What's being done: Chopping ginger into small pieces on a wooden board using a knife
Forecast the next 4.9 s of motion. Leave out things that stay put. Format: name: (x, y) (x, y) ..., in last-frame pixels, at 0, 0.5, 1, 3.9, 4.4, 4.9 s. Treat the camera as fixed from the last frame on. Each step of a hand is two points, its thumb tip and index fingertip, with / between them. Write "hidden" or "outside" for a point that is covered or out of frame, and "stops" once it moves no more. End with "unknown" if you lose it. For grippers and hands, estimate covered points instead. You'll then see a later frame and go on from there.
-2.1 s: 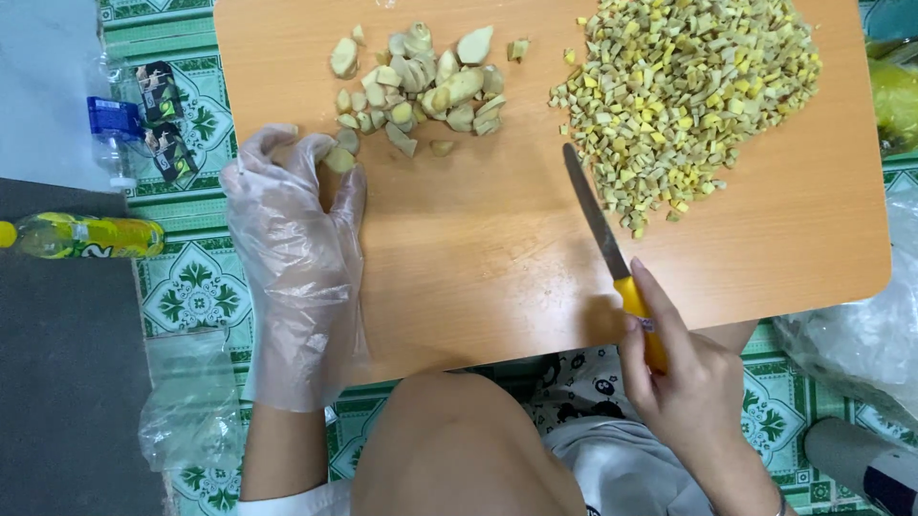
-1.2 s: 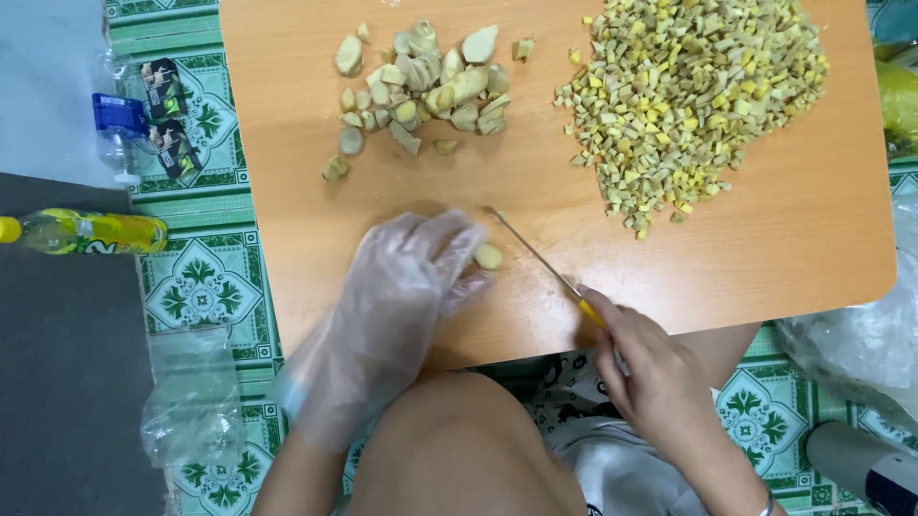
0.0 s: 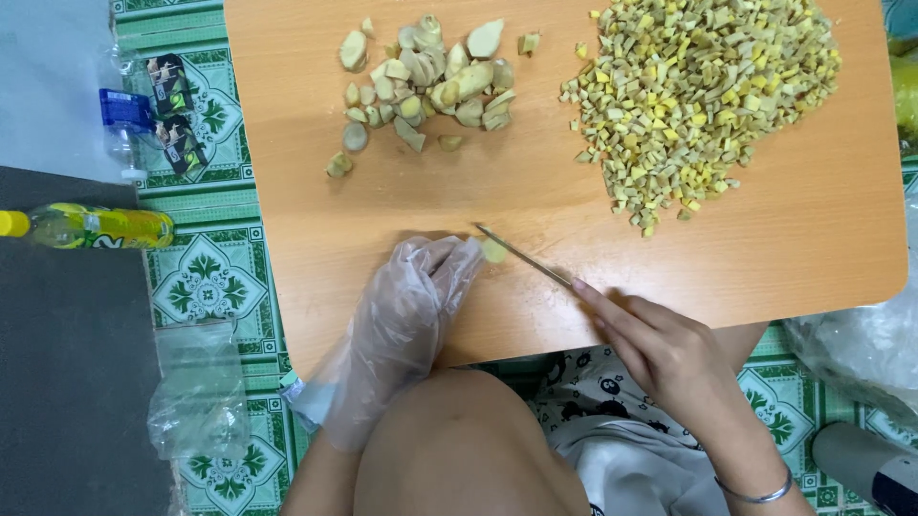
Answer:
yellow-handled knife: (562, 281) (562, 285) (556, 283) (538, 302) (525, 290) (533, 315)
round ginger slice: (493, 251) (494, 251) (494, 255) (500, 264) (499, 263) (494, 285)
left hand: (464, 274)/(476, 242) (466, 291)/(484, 245) (470, 298)/(491, 255) (468, 305)/(480, 261) (468, 304)/(480, 258) (474, 332)/(491, 293)
right hand: (605, 329)/(583, 282) (603, 333)/(579, 281) (597, 326)/(575, 279) (571, 361)/(559, 302) (561, 347)/(542, 285) (564, 368)/(564, 309)

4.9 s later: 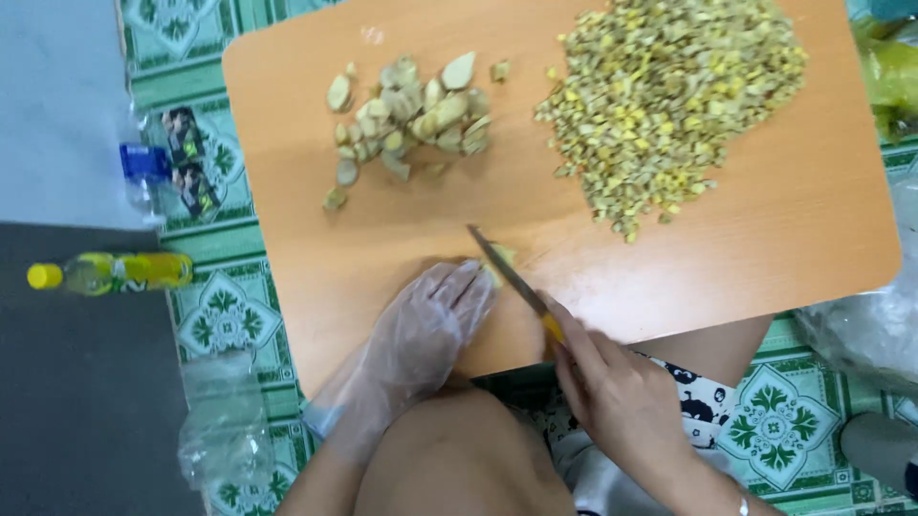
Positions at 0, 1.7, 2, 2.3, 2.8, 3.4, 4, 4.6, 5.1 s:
yellow-handled knife: (534, 302) (547, 244) stops
round ginger slice: (493, 274) hidden (608, 285) (634, 312) (629, 319) (617, 320) (613, 316) (602, 310) (590, 305)
wooden tabletop board: (552, 166) (561, 133) (545, 94) (508, 95) stops
small clear plastic bag of ginger: hidden outside outside outside (720, 182) (766, 206) (741, 260) outside outside
right hand: (563, 351)/(560, 293) outside outside outside/(915, 172) (691, 197)/(701, 201) (726, 194)/(712, 212) (675, 224)/(662, 235) outside outside

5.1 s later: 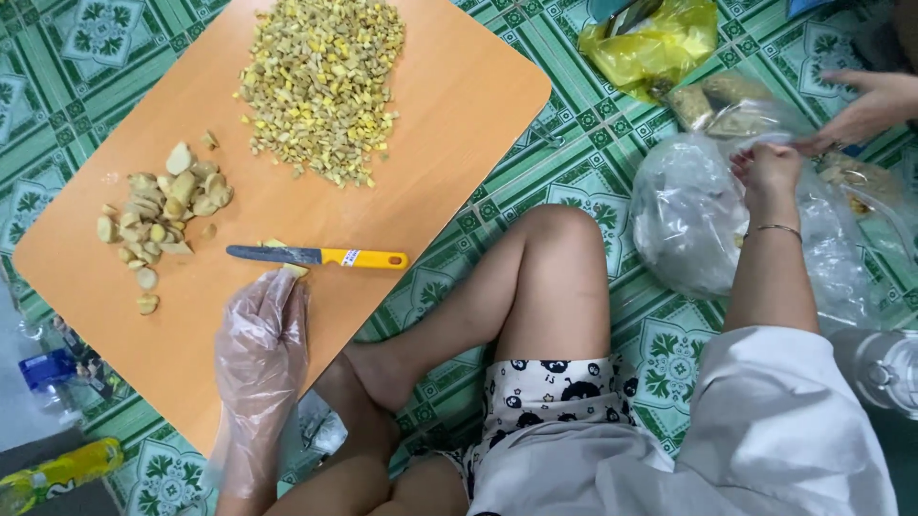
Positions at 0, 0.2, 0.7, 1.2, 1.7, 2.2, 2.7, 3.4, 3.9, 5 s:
yellow-handled knife: (318, 257) (318, 257) (318, 257) (318, 257) (318, 257) (361, 260) (344, 269) (347, 272) (338, 268) (356, 271)
round ginger slice: (296, 271) (297, 267) (287, 265) (276, 271) (279, 259) (296, 250) (299, 255) (287, 254) stops
wooden tabletop board: (291, 169) (291, 169) (308, 171) (304, 201) (216, 171) stops
small clear plastic bag of ginger: (724, 109) (724, 107) (826, 112) hidden hidden hidden hidden hidden hidden hidden
left hand: (301, 297)/(296, 273) (304, 295)/(298, 264) (297, 282)/(287, 267) (282, 290)/(271, 271) (271, 298)/(282, 272) (281, 297)/(289, 259) (287, 298)/(291, 261) (283, 291)/(285, 256) (278, 284)/(279, 253) (280, 277)/(282, 255)
right hand: (758, 151)/(753, 149) (735, 136)/(750, 116) (445, 199)/(444, 205) (453, 243)/(452, 249) (467, 269)/(473, 283) (397, 290)/(398, 253) (385, 306)/(354, 265) (393, 308)/(355, 267) (379, 304)/(345, 260) (402, 308)/(366, 266)

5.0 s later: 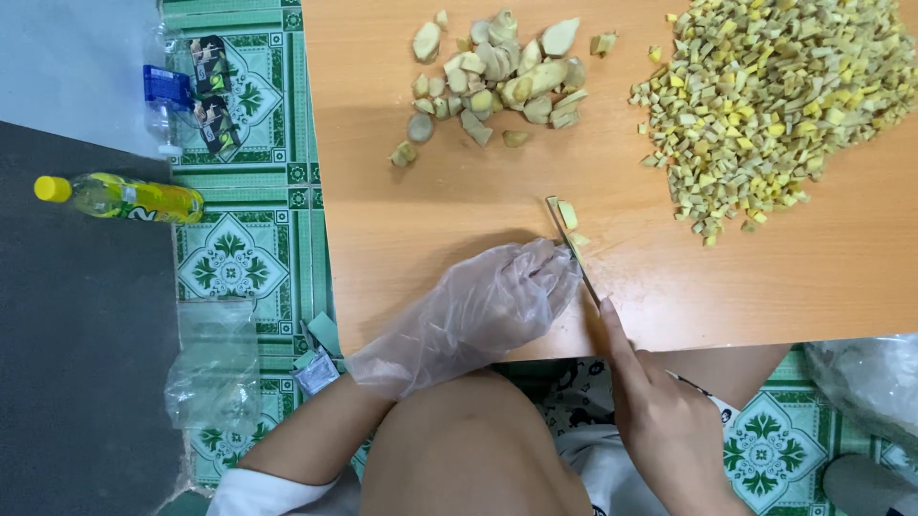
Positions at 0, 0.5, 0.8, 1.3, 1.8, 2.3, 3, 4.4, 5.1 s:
yellow-handled knife: (592, 292) (583, 291) (586, 292) (589, 301) (596, 306) (592, 300) (591, 298) (601, 299) (668, 322)
left hand: (551, 284)/(575, 263) (549, 287)/(568, 258) (553, 291)/(575, 267) (554, 286)/(571, 275) (552, 296)/(572, 268) (546, 297)/(576, 270) (535, 282)/(564, 241) (537, 296)/(571, 258) (570, 251)/(596, 236)
right hand: (624, 367)/(617, 301) (613, 365)/(605, 302) (618, 373)/(608, 309) (618, 392)/(615, 327) (636, 390)/(624, 318) (613, 378)/(611, 312) (621, 377)/(619, 309) (619, 370)/(621, 302) (677, 394)/(690, 330)

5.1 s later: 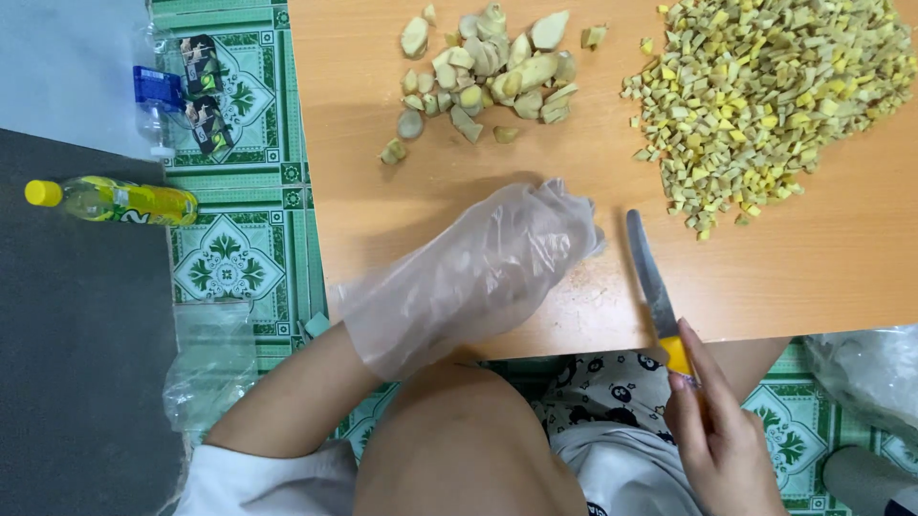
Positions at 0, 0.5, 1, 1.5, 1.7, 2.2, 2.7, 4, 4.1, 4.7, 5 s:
yellow-handled knife: (664, 318) (609, 327) (595, 314) (590, 314) (595, 308) (577, 312) (569, 308) (585, 300) (577, 297) (568, 300) (568, 300)
round ginger slice: (554, 251) (544, 250) (545, 251) (543, 247) (542, 244) (539, 244) (529, 245) stops
left hand: (562, 247)/(589, 232) (517, 283)/(535, 242) (538, 272)/(545, 239) (530, 272)/(546, 238) (529, 269)/(538, 238) (524, 271)/(533, 246) (524, 267)/(529, 243) (512, 275)/(524, 250) stops
right hand: (675, 390)/(688, 325) (627, 401)/(637, 333) (617, 386)/(626, 318) (611, 385)/(617, 320) (612, 379)/(620, 315) (596, 387)/(598, 318) (592, 385)/(591, 317) (610, 367)/(612, 303) (603, 362)/(605, 302) (595, 364)/(595, 302) (593, 365)/(596, 303)

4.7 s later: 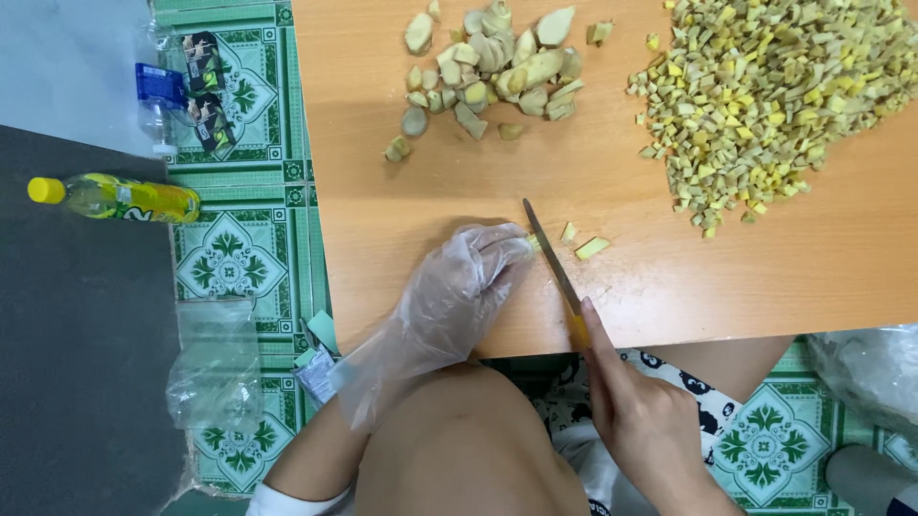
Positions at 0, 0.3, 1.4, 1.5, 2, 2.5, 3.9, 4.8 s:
yellow-handled knife: (571, 297) (570, 297) (564, 294) (562, 292) (561, 298) (559, 311) (565, 300) (558, 295)
round ginger slice: (532, 244) (531, 244) (531, 244) (529, 243) (541, 252) (542, 259) (546, 253) (548, 252)
left hand: (520, 267)/(528, 249) (518, 269)/(527, 249) (521, 271)/(526, 252) (518, 273)/(526, 252) (522, 285)/(541, 260) (526, 289)/(540, 271) (523, 282)/(537, 259) (525, 284)/(539, 257)
right hand: (599, 361)/(598, 299) (596, 363)/(599, 300) (592, 365)/(591, 300) (591, 361)/(589, 298) (588, 372)/(587, 302) (584, 375)/(577, 301) (590, 368)/(591, 300) (583, 366)/(584, 301)

